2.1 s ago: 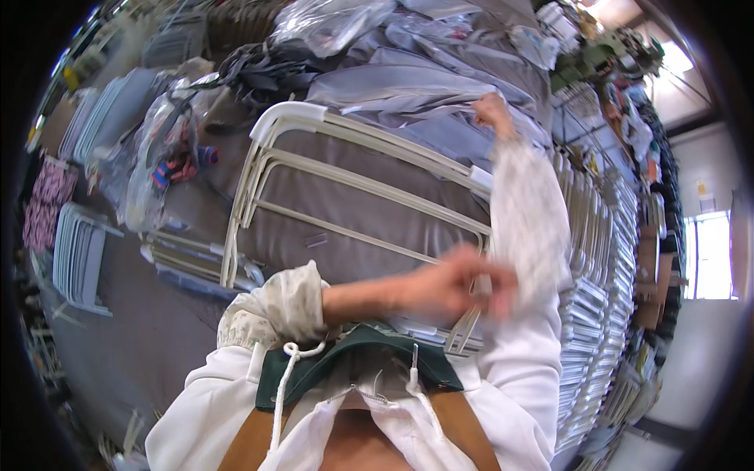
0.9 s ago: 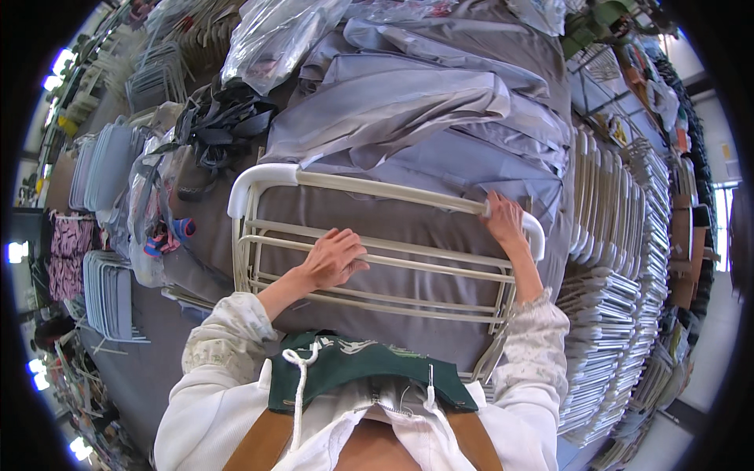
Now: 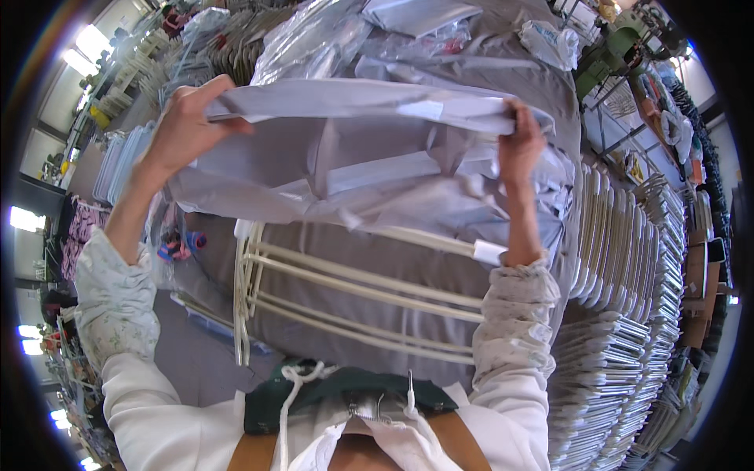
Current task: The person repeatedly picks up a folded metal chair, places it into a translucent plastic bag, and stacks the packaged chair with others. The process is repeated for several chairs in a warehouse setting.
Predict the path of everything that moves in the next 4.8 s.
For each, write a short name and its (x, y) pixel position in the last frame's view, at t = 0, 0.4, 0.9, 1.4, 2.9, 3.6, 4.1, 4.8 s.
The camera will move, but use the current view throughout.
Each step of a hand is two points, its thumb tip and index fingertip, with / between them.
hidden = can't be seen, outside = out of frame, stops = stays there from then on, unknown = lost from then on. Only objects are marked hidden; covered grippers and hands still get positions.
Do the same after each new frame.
gray fabric cover: (353, 153) (368, 329) (334, 391) (359, 380) (355, 352) (323, 346) (295, 344) (299, 325)
left hand: (241, 104)/(232, 93) (199, 239)/(197, 236) (263, 338)/(266, 329) (274, 298)/(280, 289) (381, 357)/(379, 340) (374, 338)/(373, 336) (285, 349)/(286, 347) (282, 314)/(286, 308)
right hand: (506, 127)/(504, 104) (566, 308)/(558, 287) (460, 396)/(465, 394) (382, 352)/(382, 333) (393, 347)/(394, 343) (359, 323)/(361, 312) (276, 295)/(288, 296) (290, 305)/(296, 303)

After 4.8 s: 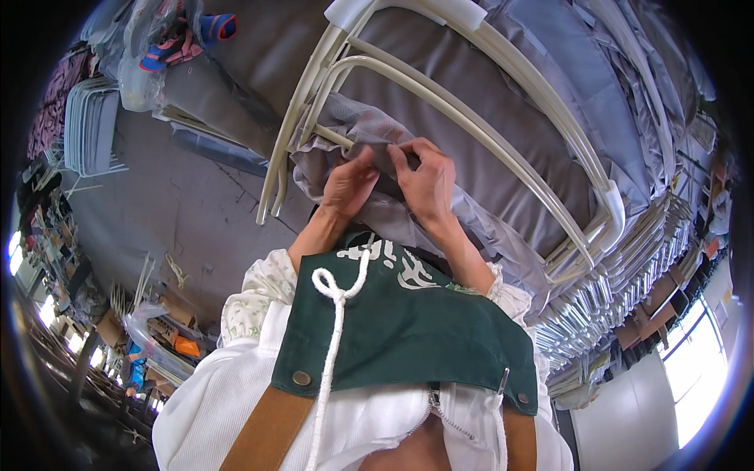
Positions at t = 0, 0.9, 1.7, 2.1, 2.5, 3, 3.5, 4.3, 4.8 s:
gray fabric cover: (418, 194) (441, 225) (480, 250) (484, 248) (451, 229) (442, 234) (433, 234) (465, 216) (466, 209)
left hand: (364, 156)/(369, 145) (535, 280)/(533, 281) (526, 277)/(525, 264) (527, 267)/(525, 258) (514, 278)/(509, 269) (349, 148)/(370, 132) (343, 270)/(338, 245) (433, 118)/(452, 116) (493, 167)/(517, 127)
right hand: (393, 150)/(400, 148) (539, 267)/(547, 266) (539, 289)/(546, 284) (543, 276)/(548, 275) (527, 277)/(532, 262) (535, 271)/(539, 259) (449, 270)/(463, 254) (543, 240)/(547, 239) (521, 188)/(519, 189)

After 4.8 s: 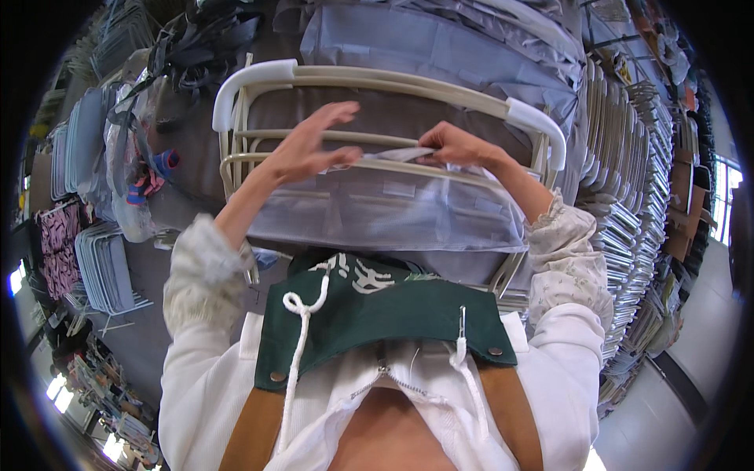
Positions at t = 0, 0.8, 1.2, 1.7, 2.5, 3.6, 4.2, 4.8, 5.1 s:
gray fabric cover: (383, 206) (386, 212) (407, 221) (407, 210) (440, 220) (486, 223) (464, 223) (405, 215) (370, 204)
left hand: (352, 157)/(354, 118) (415, 163)/(388, 185) (404, 188)/(392, 180) (458, 203)/(472, 176) (479, 202)/(471, 195) (555, 190)/(521, 209) (535, 225)/(525, 217) (315, 167)/(319, 157) (273, 145)/(277, 144)
right hand: (414, 160)/(420, 163) (429, 202)/(428, 202) (462, 167)/(446, 170) (521, 189)/(521, 179) (535, 211)/(512, 194) (545, 231)/(551, 226) (521, 226)/(519, 216) (539, 221)/(543, 188) (370, 238)/(366, 219)

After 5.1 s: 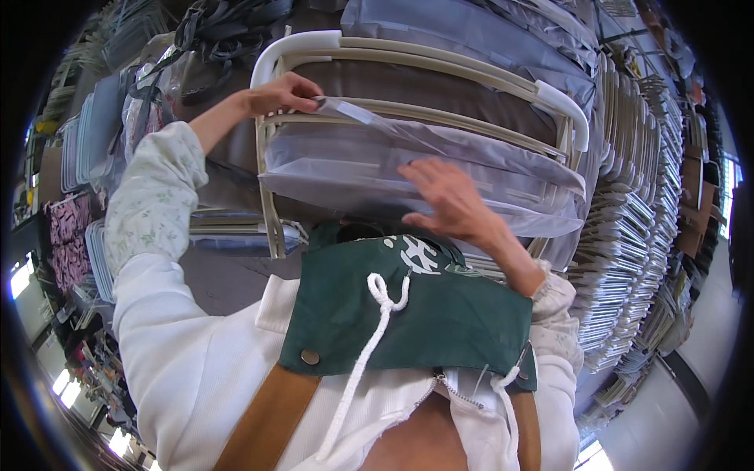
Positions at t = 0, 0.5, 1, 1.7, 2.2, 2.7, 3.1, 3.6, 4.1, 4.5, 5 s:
cream folded metal frame with white corners: (418, 124) (418, 124) (401, 125) (413, 134) (416, 130) (416, 130) (416, 130) (424, 127) (401, 119) (372, 161) (207, 358)
gray fabric cover: (412, 171) (385, 167) (334, 176) (333, 171) (339, 158) (326, 169) (385, 177) (421, 181) (425, 161) (390, 201) (235, 380)
left hand: (316, 109)/(319, 109) (298, 148)/(312, 141) (281, 212)/(277, 200) (290, 134)/(299, 125) (276, 128)/(278, 126) (277, 175)/(277, 166) (292, 134)/(297, 123) (247, 104)/(257, 103) (415, 105)/(415, 106) (396, 162)/(394, 162) (231, 379)/(208, 342)
right hand: (416, 200)/(414, 180) (397, 131)/(404, 120) (282, 141)/(284, 139) (295, 124)/(287, 111) (322, 194)/(306, 179) (290, 120)/(288, 103) (301, 146)/(312, 127) (546, 153)/(550, 146) (520, 91)/(517, 69) (546, 115)/(512, 94) (276, 346)/(250, 304)

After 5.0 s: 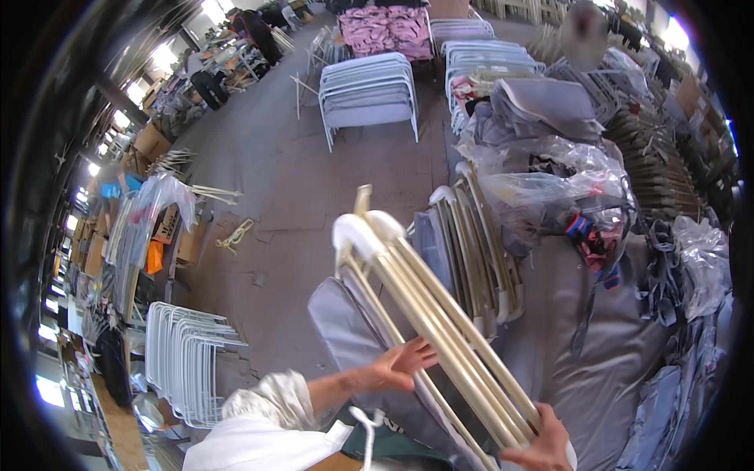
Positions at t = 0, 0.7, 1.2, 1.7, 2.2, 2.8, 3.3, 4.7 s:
cream folded metal frame with white corners: (430, 341) (439, 271) (433, 290) (444, 318) outside outside hidden hidden
gray fabric cover: (377, 371) (403, 269) (404, 290) (416, 291) hidden hidden hidden hidden
cream folded metal frame with white corners: hidden hidden hidden outside (279, 468) (271, 454) (244, 451) outside
left hand: (414, 389)/(445, 334) (417, 238)/(415, 237) (452, 236)/(447, 238) (448, 280)/(434, 276) (424, 416)/(427, 413) (333, 454)/(333, 461) (323, 461)/(319, 470) outside
right hand: (503, 447)/(528, 402) (420, 299)/(444, 290) outside outside outside outside outside outside

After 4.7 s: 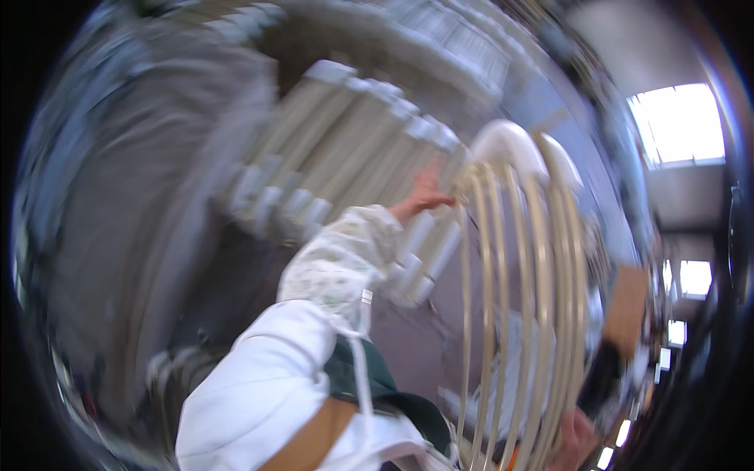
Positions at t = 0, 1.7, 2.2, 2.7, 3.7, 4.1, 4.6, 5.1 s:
cream folded metal frame with white corners: (518, 318) (122, 223) stops
gray fabric cover: hidden (53, 110) (43, 217) (109, 282) (64, 250) (43, 222) (51, 238) (54, 303)
left hand: (458, 202)/(442, 156) (54, 193)/(43, 196) unknown

